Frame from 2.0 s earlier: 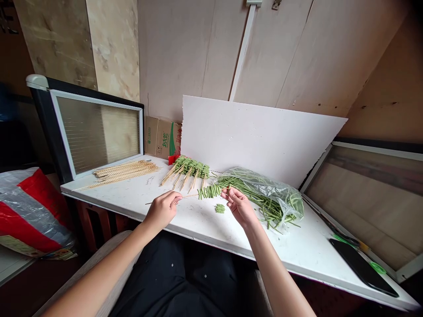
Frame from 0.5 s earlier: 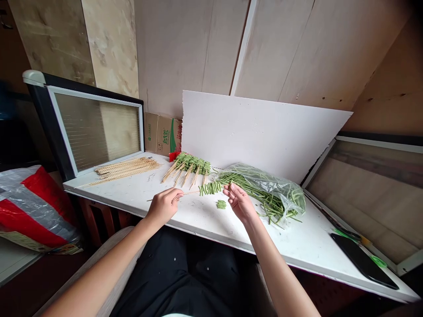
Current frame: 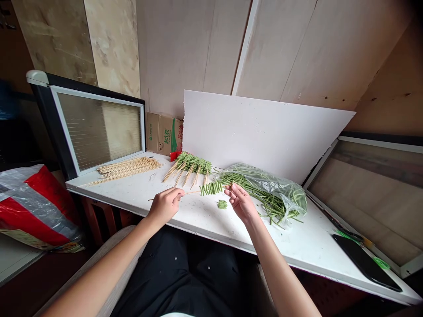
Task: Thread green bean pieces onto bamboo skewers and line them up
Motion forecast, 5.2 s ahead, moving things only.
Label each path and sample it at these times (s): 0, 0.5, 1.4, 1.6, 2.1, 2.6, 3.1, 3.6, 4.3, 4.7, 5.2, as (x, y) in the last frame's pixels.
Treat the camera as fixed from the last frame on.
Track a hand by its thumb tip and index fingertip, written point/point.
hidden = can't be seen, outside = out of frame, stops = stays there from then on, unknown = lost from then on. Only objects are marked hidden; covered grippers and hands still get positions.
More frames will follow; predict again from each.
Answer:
green bean piece: (232, 185) (230, 189) (227, 189) (225, 189) (220, 192) hidden hidden hidden hidden hidden hidden
green bean piece: hidden hidden hidden hidden hidden hidden hidden (221, 201) (230, 187) (229, 189) (228, 189)
right hand: (233, 185)/(231, 185) (232, 187)/(230, 187) (228, 188)/(228, 191) (226, 189)/(226, 191) (221, 192)/(222, 195) (233, 187)/(227, 191) (226, 209)/(222, 208) (228, 207)/(220, 203) (231, 188)/(228, 186) stops

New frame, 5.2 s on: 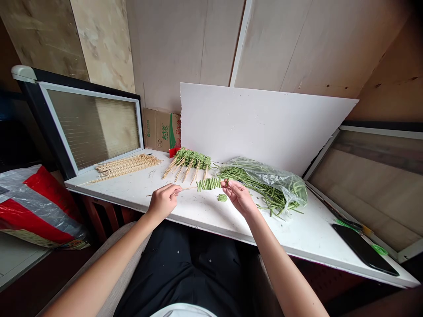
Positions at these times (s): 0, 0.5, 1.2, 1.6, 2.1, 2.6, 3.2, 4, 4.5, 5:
green bean piece: (227, 183) (228, 183) (227, 184) (227, 183) (224, 184) (219, 187) hidden hidden hidden hidden
green bean piece: hidden hidden hidden hidden hidden hidden hidden (220, 202) (229, 184) (227, 183)
right hand: (230, 182)/(225, 183) (230, 183)/(226, 184) (229, 184)/(227, 186) (229, 182)/(227, 183) (226, 183)/(226, 188) (221, 185)/(221, 190) (227, 184)/(223, 188) (222, 204)/(217, 205) (229, 184)/(227, 185) (229, 184)/(225, 183)

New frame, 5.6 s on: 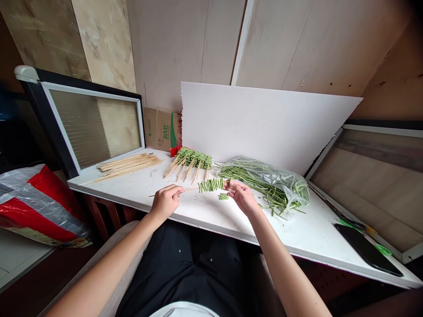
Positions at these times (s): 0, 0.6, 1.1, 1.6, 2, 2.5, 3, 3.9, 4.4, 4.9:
green bean piece: hidden hidden hidden hidden hidden hidden hidden (222, 196) (222, 196) (226, 186)
left hand: (174, 193)/(184, 193) (171, 196)/(184, 194) (169, 194)/(182, 192) (170, 195)/(182, 192) (169, 195)/(182, 192) (173, 197)/(185, 196) (184, 190)/(187, 192) (180, 189)/(183, 192) stops
right hand: (232, 183)/(227, 183) (230, 185)/(228, 187) (230, 183)/(225, 185) (228, 182)/(226, 186) (226, 184)/(225, 187) (222, 186)/(221, 190) (223, 183)/(222, 184) (228, 197)/(224, 199) (226, 197)/(222, 198) (228, 187)/(225, 186)

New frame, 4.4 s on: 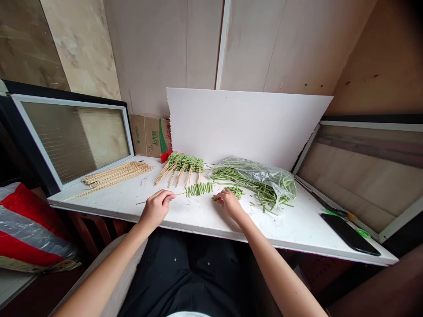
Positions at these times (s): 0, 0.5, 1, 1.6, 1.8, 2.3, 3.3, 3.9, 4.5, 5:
bamboo skewer threaded with green beans: (187, 192) (187, 191) (188, 193) (188, 193) (187, 193) (187, 193) (187, 194) (188, 196) (199, 190) (203, 187)
green bean piece: (215, 198) (217, 188) (216, 188) (216, 189) (216, 189) (215, 188) (214, 188) (212, 190) hidden hidden
left hand: (171, 195)/(174, 197) (171, 195)/(174, 197) (171, 196)/(175, 198) (170, 196)/(174, 199) (170, 196)/(175, 199) (168, 197)/(174, 199) (169, 198)/(175, 200) (167, 201)/(175, 203) (180, 200)/(184, 201) (171, 198)/(175, 200)
right hand: (219, 199)/(215, 200) (219, 188)/(216, 187) (218, 187)/(215, 187) (218, 188)/(216, 189) (217, 188)/(215, 189) (217, 187)/(214, 187) (216, 186)/(214, 190) (213, 188)/(212, 193) (224, 179)/(221, 182) (228, 177)/(226, 179)

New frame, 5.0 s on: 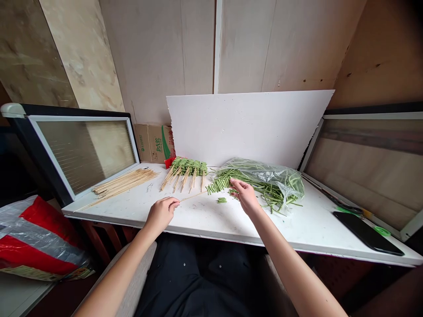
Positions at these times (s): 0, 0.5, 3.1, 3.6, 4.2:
bamboo skewer threaded with green beans: (207, 190) (210, 192) hidden (199, 169) (201, 169)
left hand: (176, 203)/(180, 205) (175, 211)/(177, 215) unknown
right hand: (231, 179)/(229, 181) (236, 176)/(232, 178) (226, 197)/(222, 195) (224, 198)/(220, 197) (223, 199)/(219, 198)

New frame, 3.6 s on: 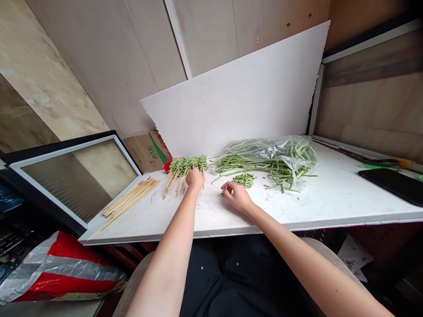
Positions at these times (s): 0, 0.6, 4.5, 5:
right hand: (226, 191)/(222, 190) (226, 192)/(221, 192) (225, 190)/(224, 176) (227, 187)/(227, 178)

